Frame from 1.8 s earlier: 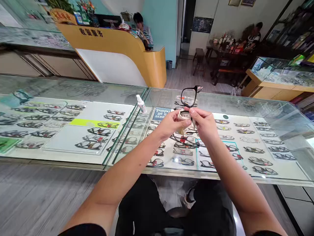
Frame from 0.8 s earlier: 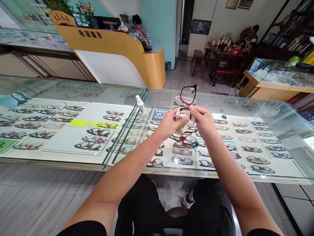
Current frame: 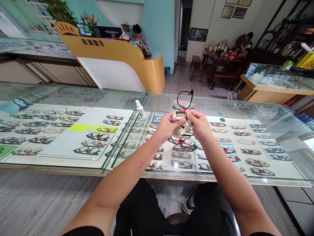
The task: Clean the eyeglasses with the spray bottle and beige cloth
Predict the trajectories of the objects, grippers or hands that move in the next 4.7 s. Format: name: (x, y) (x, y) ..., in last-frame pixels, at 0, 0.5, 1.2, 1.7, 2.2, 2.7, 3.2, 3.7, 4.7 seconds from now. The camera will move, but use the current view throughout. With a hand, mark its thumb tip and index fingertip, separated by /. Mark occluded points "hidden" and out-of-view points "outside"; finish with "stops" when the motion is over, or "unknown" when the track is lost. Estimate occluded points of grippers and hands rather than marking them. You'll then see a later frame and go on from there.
black thick-framed eyeglasses: (184, 110) (187, 108) (183, 108) (184, 112) (195, 108) (187, 116) (183, 120) (179, 124) (178, 124)
beige cleaning cloth: (179, 121) (180, 122) (178, 122) (176, 121) (174, 111) (175, 110) (178, 116) stops
left hand: (189, 122)/(184, 116) (189, 123)/(187, 117) (182, 115)/(182, 117) (182, 115)/(176, 124) (171, 104)/(178, 110) (179, 113)/(183, 110) (183, 117)/(181, 115) (184, 119)/(177, 116) (177, 110)/(177, 114)
right hand: (185, 111)/(181, 111) (190, 108)/(185, 110) (193, 112)/(184, 109) (188, 115)/(178, 113) (200, 109)/(194, 106) (191, 115)/(189, 115) (184, 120)/(185, 122) (177, 124)/(184, 128) (177, 125)/(182, 128)

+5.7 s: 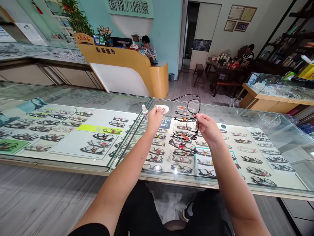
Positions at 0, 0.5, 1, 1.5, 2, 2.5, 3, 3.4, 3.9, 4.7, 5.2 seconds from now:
black thick-framed eyeglasses: (193, 115) (196, 113) (201, 112) (196, 113) (189, 114) (190, 116) (203, 111) hidden hidden hidden hidden
beige cleaning cloth: (163, 109) (163, 114) (160, 116) stops
left hand: (161, 104)/(163, 112) (168, 117)/(165, 116) (189, 128)/(192, 123) (191, 129)/(193, 124) (183, 121)/(180, 117) (176, 114)/(174, 113) (166, 95)/(168, 93) unknown
right hand: (196, 114)/(196, 119) (198, 113)/(198, 115) (203, 109)/(202, 113) (198, 111)/(198, 115) (197, 112)/(196, 114) (209, 111)/(203, 109) (246, 110)/(237, 104) unknown

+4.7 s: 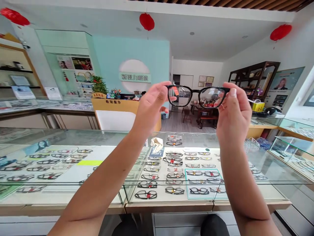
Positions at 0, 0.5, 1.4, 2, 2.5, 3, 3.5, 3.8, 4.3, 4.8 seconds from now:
black thick-framed eyeglasses: (196, 96) (191, 100) (176, 133) (175, 137) (175, 138) (174, 139) (173, 143) (173, 143) (176, 137) (173, 139)
left hand: (166, 85)/(172, 85) (165, 94)/(170, 89) (166, 131)/(167, 129) (166, 134)/(167, 132) (166, 133)/(170, 135) (166, 134)/(170, 138) (170, 137)/(173, 142) (170, 138)/(174, 142) (176, 140)/(175, 143) (174, 139)/(173, 142)
right hand: (233, 89)/(224, 85) (222, 101)/(213, 89) (186, 130)/(185, 128) (185, 134)/(181, 134) (184, 134)/(179, 137) (183, 137)/(179, 137) (176, 143)/(176, 143) (175, 144)/(174, 146) (177, 140)/(178, 139) (174, 143)/(175, 139)

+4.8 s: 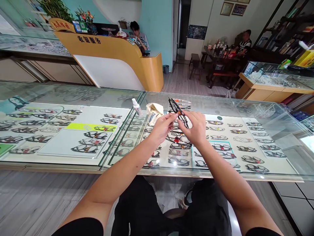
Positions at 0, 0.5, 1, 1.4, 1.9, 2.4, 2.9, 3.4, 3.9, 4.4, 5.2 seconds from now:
black thick-framed eyeglasses: (179, 113) (184, 107) (181, 121) stops
dark thin-framed eyeglasses: hidden hidden hidden (185, 110) (186, 109) (180, 112) (180, 112) (178, 114) (182, 117) (176, 112) (179, 113)
left hand: (180, 114)/(178, 117) (179, 112)/(178, 112) (181, 122)/(181, 120) (181, 113)/(180, 112) (182, 110)/(181, 110) (180, 112)/(176, 114) (179, 113)/(178, 114) (178, 114)/(175, 116) (181, 117)/(179, 119) (177, 112)/(175, 114) (179, 114)/(178, 115)
right hand: (180, 119)/(182, 112) (210, 105)/(204, 110) (203, 104)/(207, 118) (198, 106)/(206, 118) (200, 111)/(202, 107) (187, 116)/(189, 112) (181, 120)/(182, 120) (197, 111)/(196, 112) (188, 115)/(192, 114) (191, 117)/(196, 108) (179, 121)/(182, 112)

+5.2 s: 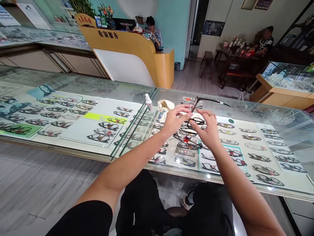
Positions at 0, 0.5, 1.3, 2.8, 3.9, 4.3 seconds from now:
dark thin-framed eyeglasses: (192, 113) (201, 113) (206, 111) (193, 114) (207, 110) (206, 110)
small white spray bottle: (149, 102) (149, 102) (149, 94) (184, 114) (156, 96) (148, 99)
left hand: (193, 113)/(191, 114) (177, 102)/(175, 96) (160, 93)/(156, 93) (187, 112)/(182, 120) (160, 100)/(158, 96) (152, 101)/(149, 97)
right hand: (192, 121)/(195, 111) (196, 119)/(195, 112) (205, 115)/(200, 112) (195, 122)/(186, 124) (210, 111)/(200, 112) (209, 112)/(199, 112)

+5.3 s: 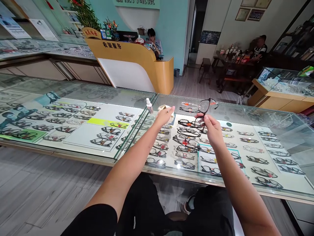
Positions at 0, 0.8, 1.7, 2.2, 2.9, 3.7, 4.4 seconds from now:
dark thin-framed eyeglasses: (202, 114) (202, 115) (203, 114) (202, 114) (201, 115) (204, 113) (193, 121)
beige cleaning cloth: (166, 111) (170, 114) (169, 116) (171, 116) (170, 116) (174, 110) (188, 116)
left hand: (176, 107)/(173, 111) (171, 114)/(172, 108) (167, 113)/(169, 109) (172, 117)/(171, 114) (174, 124)/(165, 122) (175, 105)/(171, 106) (190, 116)/(187, 116)
right hand: (205, 116)/(196, 116) (204, 116)/(196, 116) (205, 116)/(196, 116) (204, 116)/(196, 117) (203, 116)/(195, 118) (206, 115)/(198, 116) (194, 123)/(187, 128)

